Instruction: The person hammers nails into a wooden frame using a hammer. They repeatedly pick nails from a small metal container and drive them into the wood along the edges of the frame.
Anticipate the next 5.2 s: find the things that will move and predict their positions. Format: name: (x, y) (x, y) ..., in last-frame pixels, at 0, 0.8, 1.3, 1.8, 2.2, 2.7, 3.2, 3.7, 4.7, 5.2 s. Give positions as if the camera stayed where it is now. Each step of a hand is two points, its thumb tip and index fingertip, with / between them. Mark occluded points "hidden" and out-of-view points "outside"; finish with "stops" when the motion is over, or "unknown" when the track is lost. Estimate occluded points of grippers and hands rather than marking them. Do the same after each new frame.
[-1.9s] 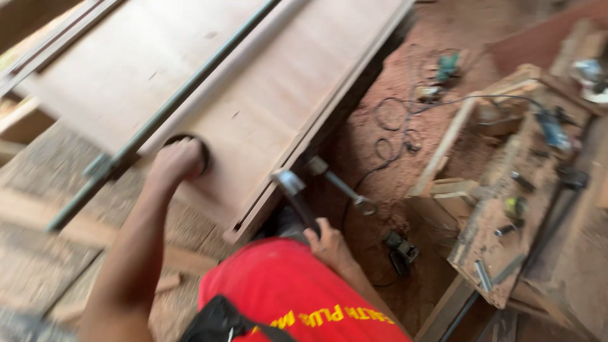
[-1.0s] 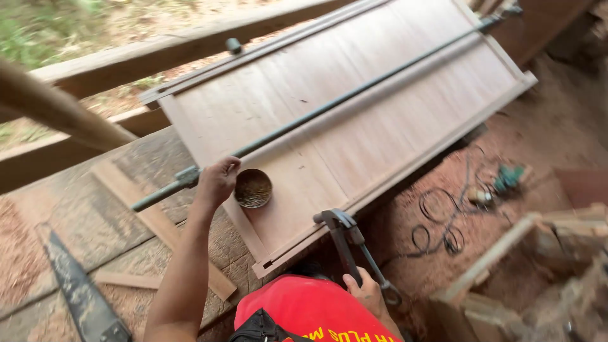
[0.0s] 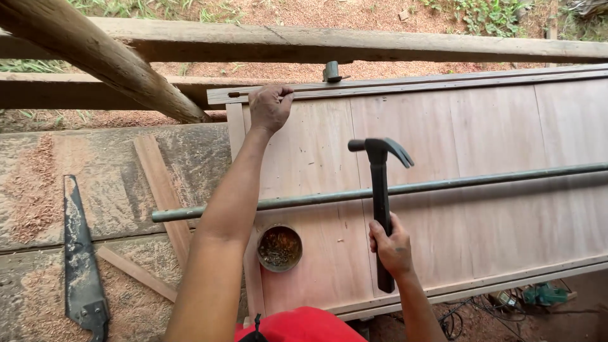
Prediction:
claw hammer with black handle: (380, 198) (356, 133) (341, 109) (337, 104) (325, 110) (328, 111) (336, 105) (321, 107) (380, 229) (367, 286)
left hand: (292, 94)/(291, 94) (292, 94)/(292, 93) (290, 98)/(291, 86) (287, 104)/(282, 83) (268, 90)/(262, 106) (266, 89)/(257, 96) (264, 88)/(256, 99) (264, 85)/(256, 96) (225, 162)/(229, 166) (259, 270)/(260, 263)
right hand: (373, 222)/(373, 222) (357, 156)/(359, 153) (351, 137)/(354, 127) (349, 134)/(351, 123) (341, 138)/(345, 127) (342, 131)/(347, 125) (346, 133)/(350, 125) (338, 121)/(344, 116) (380, 263)/(385, 259) (368, 316)/(379, 301)

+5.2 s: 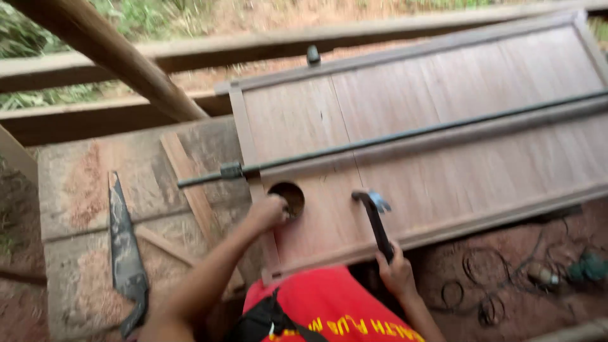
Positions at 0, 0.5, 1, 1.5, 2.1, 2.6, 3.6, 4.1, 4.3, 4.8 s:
claw hammer with black handle: (377, 228) (373, 216) (371, 206) (378, 212) (353, 283) (342, 293) (334, 295) (329, 297) (331, 292) (330, 290)
left hand: (282, 215)/(282, 211) (274, 202)/(274, 202) (279, 202)/(280, 198) (285, 241)/(285, 238) (270, 213)/(270, 211) (293, 172)/(293, 178) (285, 191)/(284, 189) (302, 181)/(301, 180) (297, 190)/(299, 186) (289, 232)/(292, 229)
right hand: (379, 253)/(389, 241) (370, 237)/(382, 225) (371, 229)/(384, 216) (373, 237)/(378, 227) (336, 308)/(343, 299) (321, 318)/(330, 312) (313, 319)/(323, 311) (308, 322)/(319, 312) (308, 318)/(318, 310) (308, 315)/(322, 305)

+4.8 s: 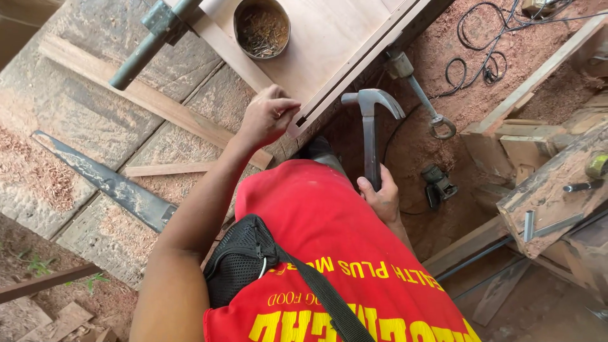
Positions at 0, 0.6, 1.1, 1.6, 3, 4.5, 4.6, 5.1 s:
claw hammer with black handle: (371, 144) (369, 144) (366, 144) (361, 133) (334, 132) (347, 128) (336, 130) (343, 130)
left hand: (296, 109)/(298, 104) (302, 102)/(300, 98) (303, 104)/(301, 100) (302, 104)/(300, 92) (264, 96)/(275, 105) (264, 92)/(274, 105) stops
right hand: (361, 179)/(368, 163) (360, 178)/(365, 163) (360, 178)/(367, 161) (364, 167)/(371, 148) (343, 161)/(350, 144) (354, 161)/(365, 147) (344, 161)/(354, 150) (350, 158)/(358, 145)

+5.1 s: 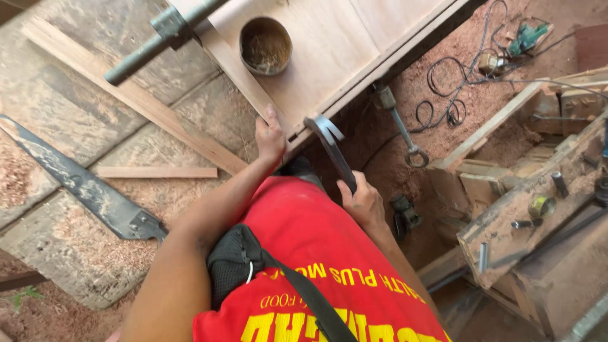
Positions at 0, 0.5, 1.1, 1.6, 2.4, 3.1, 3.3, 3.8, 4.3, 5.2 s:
claw hammer with black handle: (338, 159) (346, 161) (351, 162) (354, 160) (377, 46) (369, 48) (363, 55) outside outside outside
left hand: (272, 111)/(273, 124) (269, 43)/(272, 48) (276, 57)/(265, 59) (283, 59)/(280, 60) (281, 71)/(284, 69) (279, 62)/(284, 61) (273, 39)/(278, 34) outside outside outside
right hand: (341, 184)/(349, 174) (343, 185)/(349, 182) (348, 185)/(354, 185) (364, 182)/(365, 172) (369, 72)/(370, 71) (362, 73)/(360, 66) (358, 85)/(357, 77) (331, 22)/(334, 23) outside outside

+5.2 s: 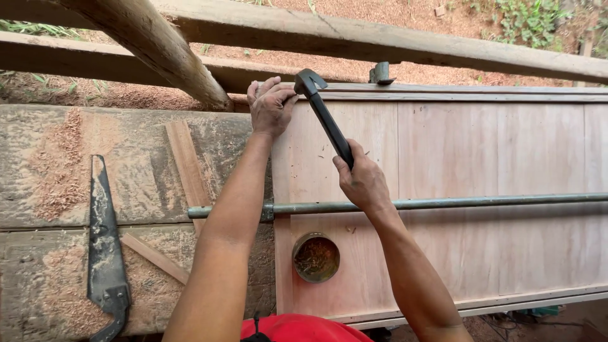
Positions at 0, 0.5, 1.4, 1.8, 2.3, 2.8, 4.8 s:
claw hammer with black handle: (332, 128) (325, 122) (325, 124) (327, 119) (336, 110) (375, 185) (439, 330)
left hand: (296, 97)/(296, 96) (264, 83)/(261, 77) (260, 88)/(260, 83) (258, 88)/(259, 84) (256, 88)/(255, 83) (278, 106)/(264, 81) outside
right hand: (338, 157)/(348, 140) (340, 151)/(349, 135) (341, 149)/(349, 139) (345, 145)/(353, 136) (344, 153)/(355, 146) (380, 215)/(386, 206) outside

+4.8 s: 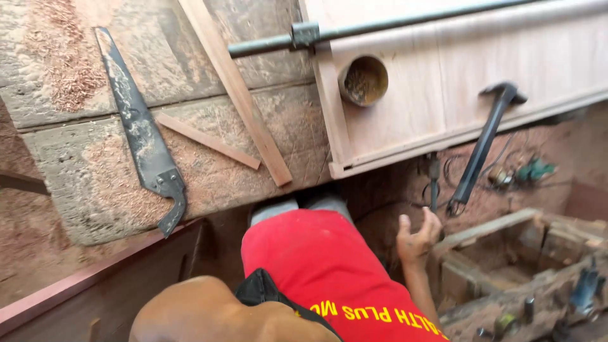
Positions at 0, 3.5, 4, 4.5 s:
left hand: (285, 323)/(290, 319) (53, 74)/(25, 82) (253, 221)/(243, 217) (281, 259)/(286, 261)
right hand: (404, 215)/(426, 206) (358, 238)/(368, 229) (429, 244)/(422, 244) (419, 224)/(411, 222)

